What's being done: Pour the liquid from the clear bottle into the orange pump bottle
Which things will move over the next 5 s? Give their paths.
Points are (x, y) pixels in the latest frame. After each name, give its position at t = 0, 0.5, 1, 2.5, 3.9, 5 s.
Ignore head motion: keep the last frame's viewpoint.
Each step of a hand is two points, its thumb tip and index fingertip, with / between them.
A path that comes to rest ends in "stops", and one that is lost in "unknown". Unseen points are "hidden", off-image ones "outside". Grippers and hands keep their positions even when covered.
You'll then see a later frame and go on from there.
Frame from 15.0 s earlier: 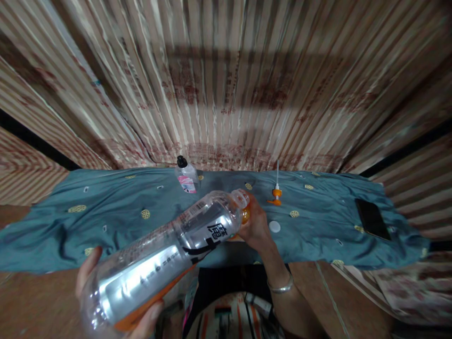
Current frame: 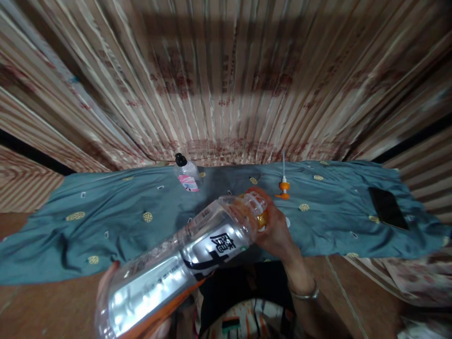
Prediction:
large clear bottle with silver and orange label: hidden hidden (183, 256) (181, 266) (183, 271) (181, 274)
orange pump bottle: (259, 221) (252, 218) (246, 219) (245, 218) (247, 218) (250, 219)
right hand: (235, 221)/(249, 189) (238, 219)/(244, 189) (235, 216)/(240, 189) stops

